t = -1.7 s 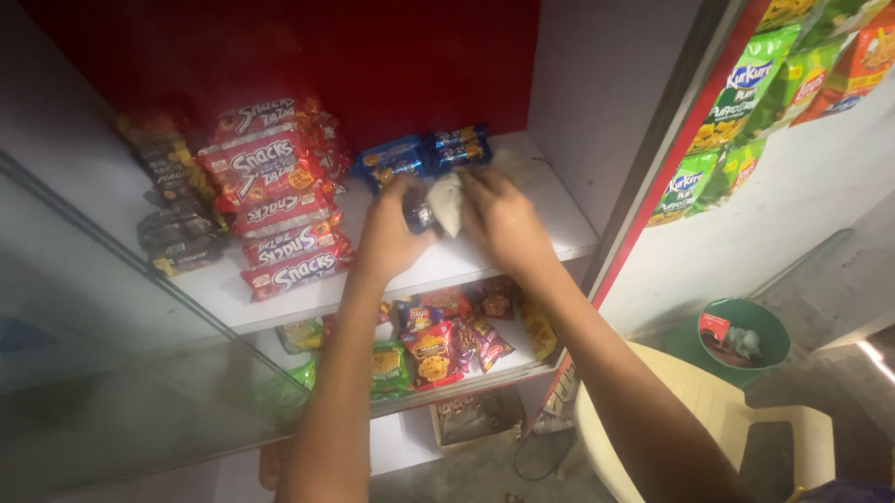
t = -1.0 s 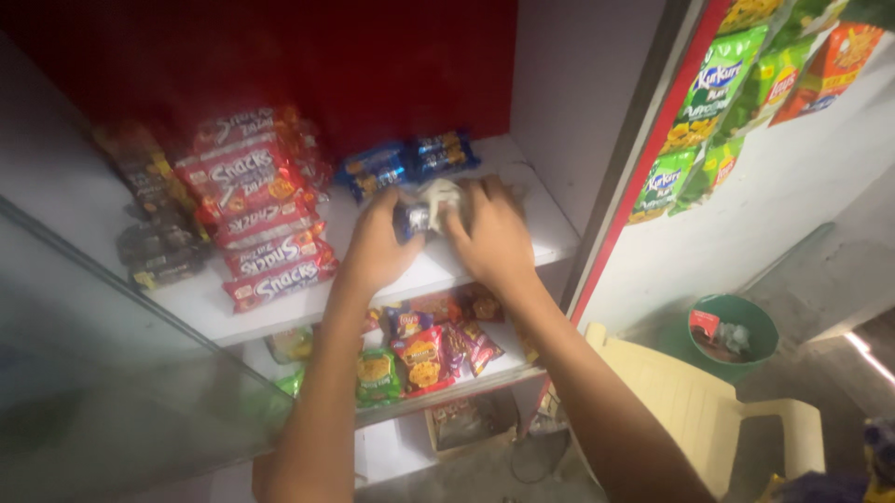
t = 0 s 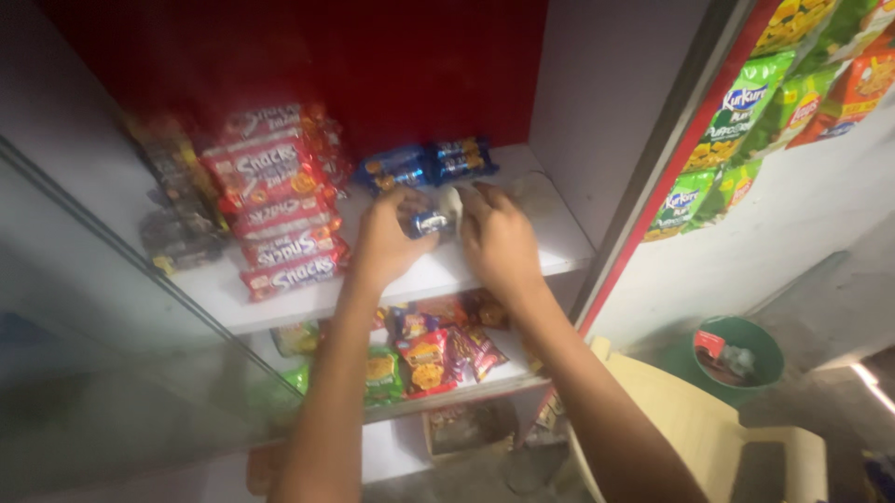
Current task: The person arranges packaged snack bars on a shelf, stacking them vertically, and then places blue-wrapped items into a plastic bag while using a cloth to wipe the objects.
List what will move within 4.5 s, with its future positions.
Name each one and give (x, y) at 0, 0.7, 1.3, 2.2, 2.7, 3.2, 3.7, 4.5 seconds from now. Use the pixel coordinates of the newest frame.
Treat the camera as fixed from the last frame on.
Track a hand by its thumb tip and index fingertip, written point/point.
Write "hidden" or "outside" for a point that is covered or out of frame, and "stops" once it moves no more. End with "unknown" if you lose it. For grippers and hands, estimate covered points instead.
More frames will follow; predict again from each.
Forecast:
off-white cloth: (453, 205) (464, 210) (461, 183) (461, 227) (462, 218) (443, 193) (442, 172) (429, 158)
blue biscuit packet: (429, 221) (426, 213) (423, 213) (419, 214) (415, 204) (432, 214) (396, 165) (395, 169)
left hand: (435, 234)/(425, 204) (427, 234)/(427, 199) (411, 228)/(391, 157) (419, 230)/(404, 177) (425, 225)/(397, 180) (425, 211)/(394, 163) (401, 183)/(376, 167) (428, 222)/(405, 202)
right hand: (467, 215)/(457, 184) (462, 211)/(471, 195) (426, 243)/(412, 207) (458, 207)/(459, 190) (450, 211)/(465, 169) (437, 196)/(430, 182) (421, 198)/(435, 161) (423, 176)/(422, 157)

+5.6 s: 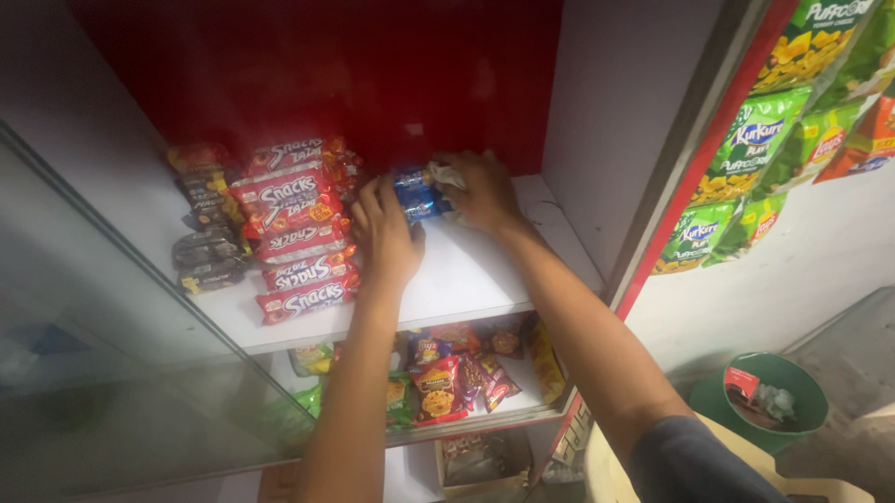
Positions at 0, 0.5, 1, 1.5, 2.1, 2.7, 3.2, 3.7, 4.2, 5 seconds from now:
off-white cloth: (447, 176) (447, 172) (445, 156) hidden outside outside outside outside outside outside
blue biscuit packet: (413, 183) (410, 180) (402, 188) (387, 205) stops
left hand: (416, 229)/(389, 175) (391, 224)/(380, 178) (445, 185)/(430, 139) outside outside outside outside outside outside outside
right hand: (440, 185)/(436, 157) (445, 177)/(438, 154) (441, 159)/(440, 124) unknown

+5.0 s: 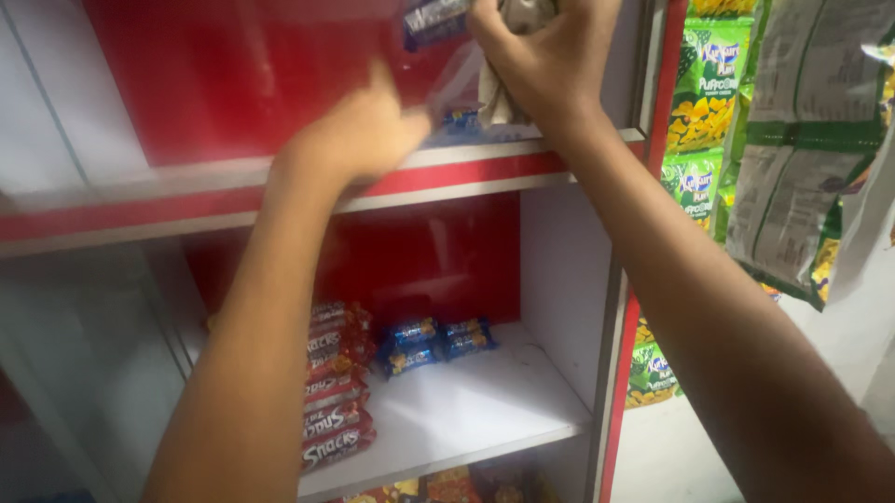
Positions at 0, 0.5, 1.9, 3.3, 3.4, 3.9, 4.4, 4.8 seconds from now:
off-white cloth: (506, 70) (510, 310) (432, 345) (429, 344) (453, 339) (454, 329) (447, 331) (457, 342)
blue biscuit packet: (438, 20) (457, 287) hidden (422, 361) (435, 362) (432, 356) (428, 358) (431, 367)
left hand: (428, 104)/(380, 63) (434, 305)/(433, 270) (428, 370)/(421, 348) (434, 375)/(425, 348) (439, 377)/(428, 351) (434, 376)/(419, 350) (429, 378)/(416, 350) (428, 385)/(415, 356)
right hand: outside (498, 271)/(497, 267) (429, 362)/(414, 331) (445, 355)/(443, 351) (456, 343)/(458, 346) (459, 330)/(459, 330) (453, 333)/(453, 326) (449, 346)/(450, 330)

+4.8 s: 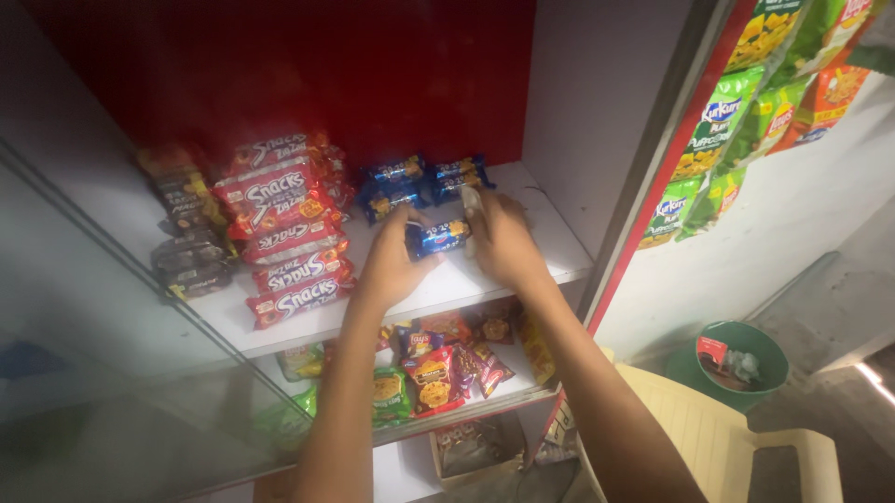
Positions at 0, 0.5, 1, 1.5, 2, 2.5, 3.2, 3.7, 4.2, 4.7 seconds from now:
off-white cloth: (473, 210) (496, 195) (498, 187) (477, 197) (479, 188) (473, 166) outside outside outside outside
blue biscuit packet: (441, 236) (443, 204) (460, 196) (453, 196) (455, 186) (462, 188) (486, 192) stops
left hand: (437, 256)/(423, 224) (436, 222)/(426, 194) (434, 211)/(427, 182) (427, 205)/(431, 194) (433, 216)/(431, 188) (439, 185)/(442, 166) outside outside outside outside
right hand: (464, 214)/(466, 196) (479, 199)/(483, 184) (489, 188)/(493, 171) (471, 208)/(471, 185) (480, 202)/(487, 172) (472, 166)/(474, 136) outside outside outside outside

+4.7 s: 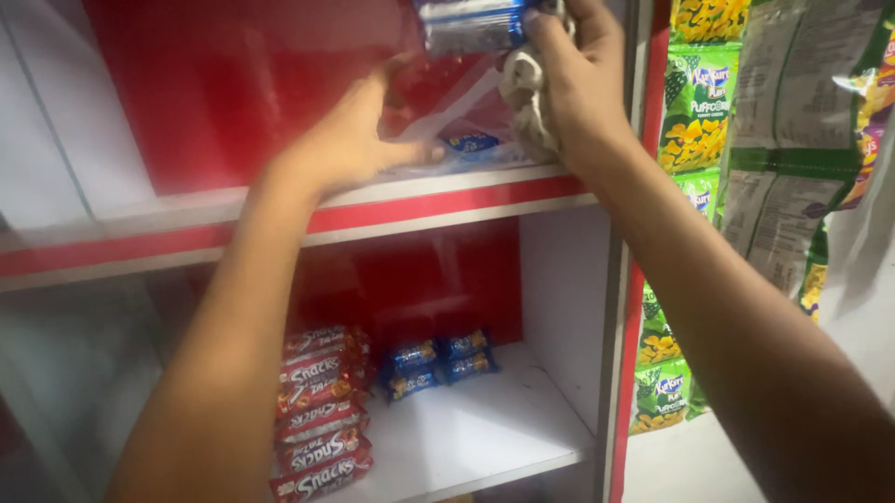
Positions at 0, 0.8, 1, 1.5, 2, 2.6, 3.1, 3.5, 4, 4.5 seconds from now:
off-white cloth: (529, 95) (477, 371) (489, 387) (414, 409) (425, 401) (477, 354) (453, 376) (457, 395) (438, 369) (430, 364)
blue biscuit packet: (473, 25) (434, 368) (425, 375) (415, 384) (405, 394) (426, 388) (427, 388) (423, 386) (406, 371) (410, 365)
left hand: (445, 159)/(400, 60) (433, 388)/(423, 349) (426, 387)/(415, 357) (412, 392)/(402, 348) (416, 398)/(398, 360) (415, 401)/(414, 374) (418, 403)/(417, 372) (408, 398)/(420, 376) (406, 386)/(402, 360) (414, 389)/(402, 360)
right hand: (532, 16)/outside (465, 354)/(451, 349) (481, 364)/(470, 354) (413, 389)/(401, 347) (430, 384)/(417, 359) (483, 334)/(491, 317) (453, 373)/(443, 356) (437, 401)/(436, 369) (425, 380)/(430, 354) (417, 375)/(426, 346)

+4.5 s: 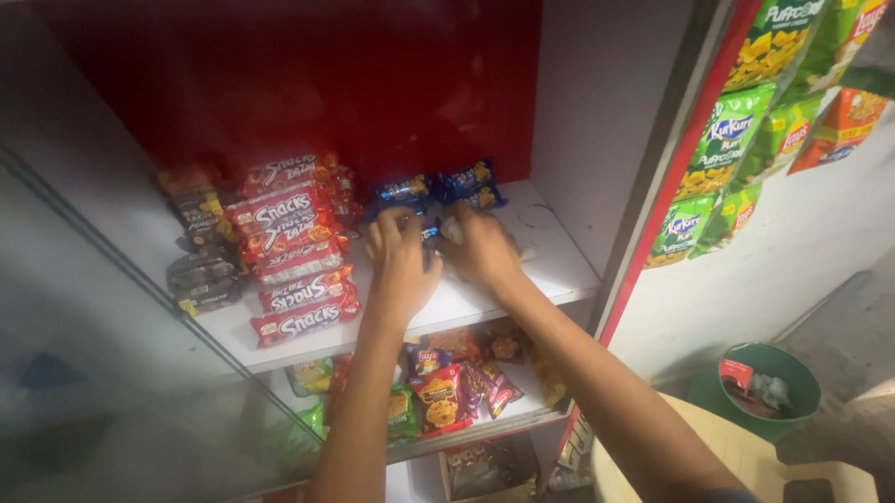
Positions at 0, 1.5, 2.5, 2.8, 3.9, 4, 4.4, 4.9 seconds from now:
off-white cloth: (452, 232) outside outside outside outside outside outside (682, 131)
blue biscuit packet: (429, 232) (473, 275) stops
blue biscuit packet: hidden outside outside outside outside outside outside (617, 1)
left hand: (434, 257)/(421, 226) outside outside outside outside outside outside (638, 54)/(571, 31)
right hand: (437, 243)/(448, 212) outside outside outside outside outside outside (707, 21)/outside

